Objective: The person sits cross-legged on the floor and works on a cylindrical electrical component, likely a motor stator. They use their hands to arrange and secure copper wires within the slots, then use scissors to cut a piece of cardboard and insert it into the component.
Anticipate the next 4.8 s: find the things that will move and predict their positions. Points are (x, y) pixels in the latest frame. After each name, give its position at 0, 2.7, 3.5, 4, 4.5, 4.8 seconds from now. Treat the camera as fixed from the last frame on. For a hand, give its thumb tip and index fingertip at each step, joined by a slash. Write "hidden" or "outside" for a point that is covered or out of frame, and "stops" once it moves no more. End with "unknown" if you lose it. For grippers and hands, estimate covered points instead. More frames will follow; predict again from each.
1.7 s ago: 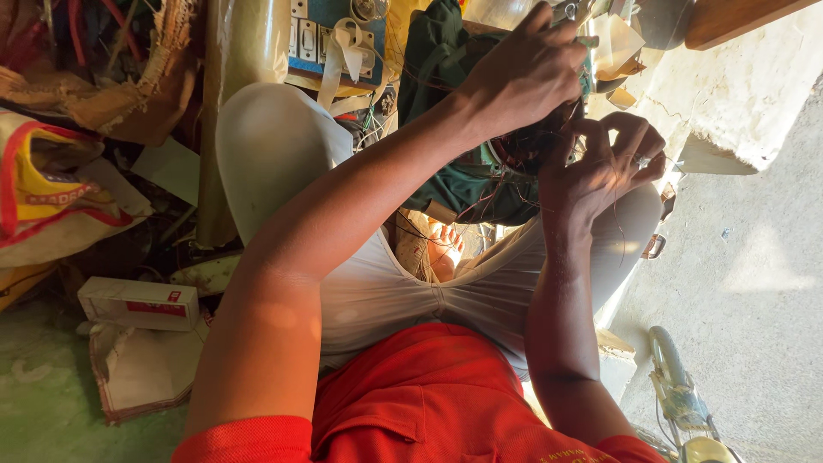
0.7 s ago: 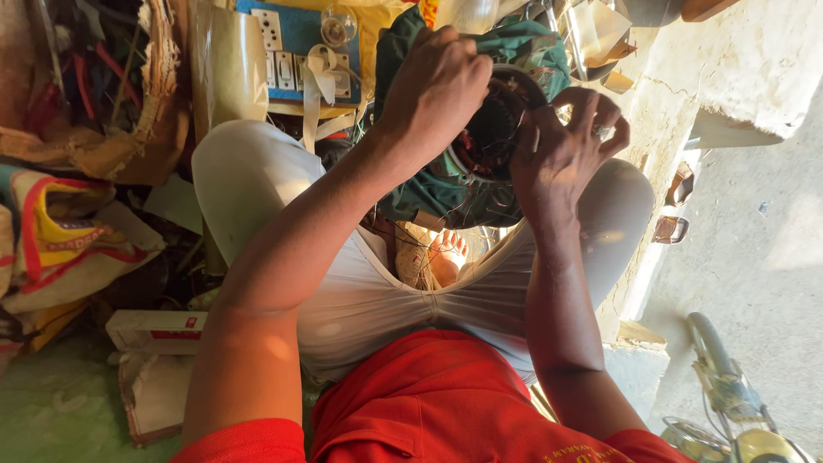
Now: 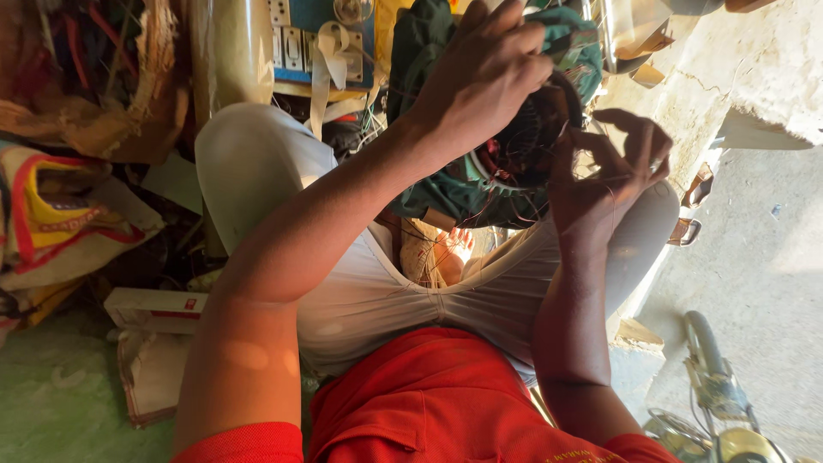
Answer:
left hand: (538, 71)/(529, 74) (485, 77)/(500, 48) (498, 75)/(495, 60) (511, 207)/(495, 181) (486, 234)/(471, 204) (486, 227)/(470, 199)
right hand: (569, 142)/(566, 148) (557, 133)/(561, 122) (571, 130)/(574, 123) (561, 142)/(564, 124) (560, 147)/(555, 143) (631, 152)/(584, 147)

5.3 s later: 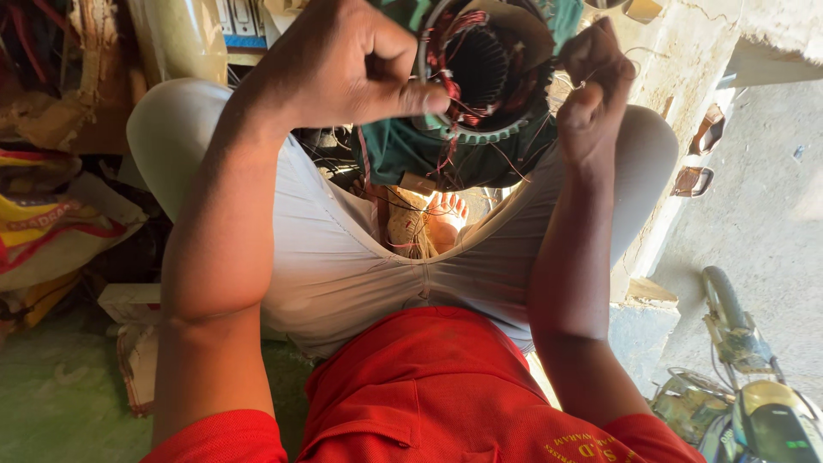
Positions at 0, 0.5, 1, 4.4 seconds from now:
motor stator with copper windings: (486, 69) (504, 76) (513, 68) (530, 68)
left hand: (435, 112)/(366, 96) (472, 98)/(486, 52) (473, 92)/(454, 94) unknown
right hand: (580, 103)/(571, 70) (616, 32)/(605, 52) (605, 48)/(591, 28) (564, 38)/(580, 56)

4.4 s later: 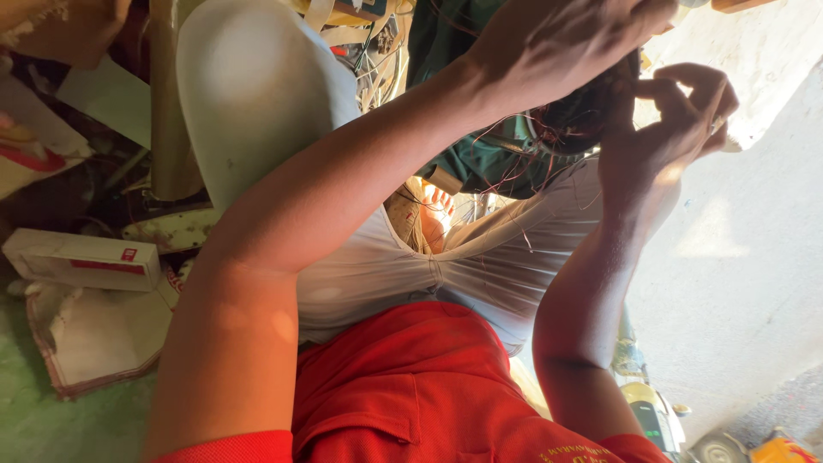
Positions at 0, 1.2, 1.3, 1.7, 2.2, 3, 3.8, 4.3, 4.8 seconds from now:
motor stator with copper windings: (579, 103) (541, 101) (542, 105) (547, 105) (544, 99) (559, 90) (560, 92) (553, 94) (553, 95)
right hand: (617, 85)/(625, 104) (568, 118)/(583, 113) (567, 114)/(583, 107) (568, 110)/(577, 107) (562, 108)/(569, 93) (561, 114)/(575, 85) (555, 116)/(581, 90) (556, 114)/(581, 95) (566, 112)/(585, 95)

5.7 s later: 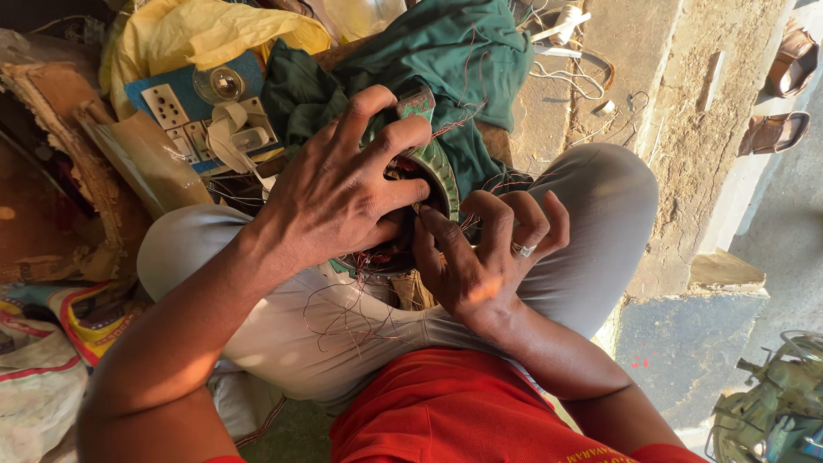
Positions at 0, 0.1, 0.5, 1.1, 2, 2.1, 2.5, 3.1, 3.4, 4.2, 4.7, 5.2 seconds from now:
motor stator with copper windings: (404, 213) (405, 215) (402, 218) (398, 224) (388, 218) (389, 219) (397, 212) (393, 218) (395, 222) (388, 235) (401, 226) (401, 226)
brown cardboard strip: hidden hidden hidden hidden hidden hidden hidden hidden hidden (381, 189) (393, 264) (427, 272)
left hand: (398, 205)/(411, 190) (398, 203)/(413, 192) (412, 198)/(420, 186) (406, 197)/(409, 196) (348, 198)/(337, 199) (354, 194)/(347, 180) (369, 175)/(370, 172) (372, 191)/(372, 179) (362, 204)/(365, 195) (343, 220)/(319, 223) (412, 308)/(388, 295) (450, 302)/(417, 265)
right hand: (426, 225)/(430, 213) (428, 226)/(430, 212) (425, 228)/(433, 222) (427, 225)/(435, 217) (425, 200)/(429, 194) (416, 199)/(427, 192) (419, 188)/(417, 185) (458, 186)/(455, 171) (421, 219)/(416, 183) (416, 187)/(429, 188) (441, 269)/(442, 259) (575, 217)/(574, 212)

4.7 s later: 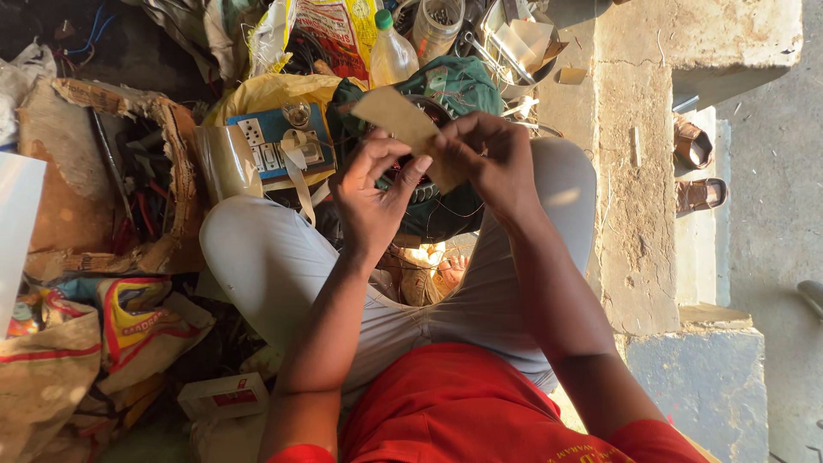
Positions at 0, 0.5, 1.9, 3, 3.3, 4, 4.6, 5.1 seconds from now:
brown cardboard strip: (409, 131) (432, 128) (509, 265) (403, 179) (459, 209) (458, 210) (415, 222) (415, 216)
large metal scissors: hidden hidden (661, 203) (450, 282) (444, 249) (435, 245) (418, 265) (431, 251)
left hand: (420, 163)/(405, 150) (447, 156)/(425, 115) (488, 261)/(485, 224) (365, 227)/(356, 208) (416, 237)/(404, 212) (415, 238)/(395, 210) (347, 217)/(376, 167) (360, 225)/(377, 194)
right hand: (441, 138)/(441, 136) (555, 239)/(553, 234) (589, 260)/(600, 233) (450, 367)/(444, 285) (440, 349)/(436, 261) (430, 350)/(431, 250) (422, 360)/(420, 267) (425, 338)/(427, 251)

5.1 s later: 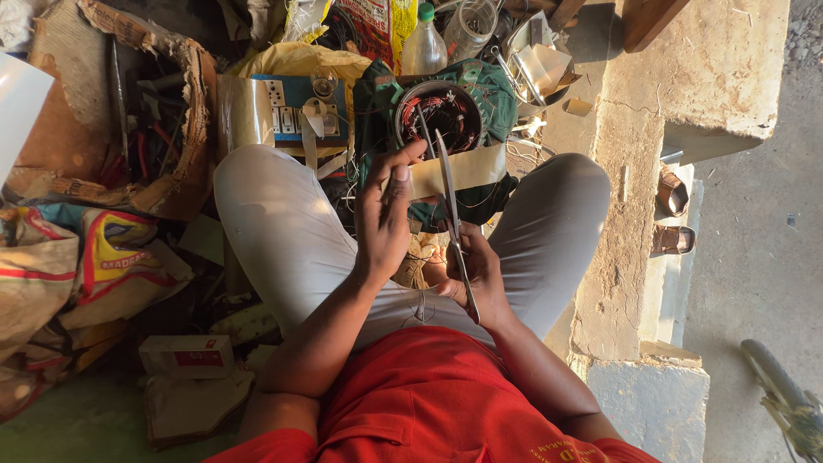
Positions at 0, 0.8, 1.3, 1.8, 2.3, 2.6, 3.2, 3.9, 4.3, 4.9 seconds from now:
brown cardboard strip: (450, 172) (435, 171) (440, 175) (429, 174) (427, 172) (426, 167) (403, 44) hidden hidden (446, 84)
large metal scissors: (453, 219) (462, 219) (460, 209) (467, 207) (473, 213) (486, 211) hidden hidden hidden hidden
left hand: (401, 171)/(419, 150) (430, 177)/(411, 143) (443, 188)/(423, 148) (438, 185)/(417, 145) (434, 182)/(412, 141) (427, 174)/(400, 132) (388, 21)/(380, 9) (452, 80)/(461, 83) (452, 78)/(457, 82) (440, 80)/(450, 67)
right hand: (440, 293)/(445, 224) (448, 287)/(446, 221) (447, 284)/(450, 220) (458, 276)/(451, 217) (462, 279)/(458, 226) (475, 270)/(473, 221) (579, 196)/(595, 192) (607, 129)/(621, 121) (454, 97)/(466, 95) (458, 118)/(466, 110)

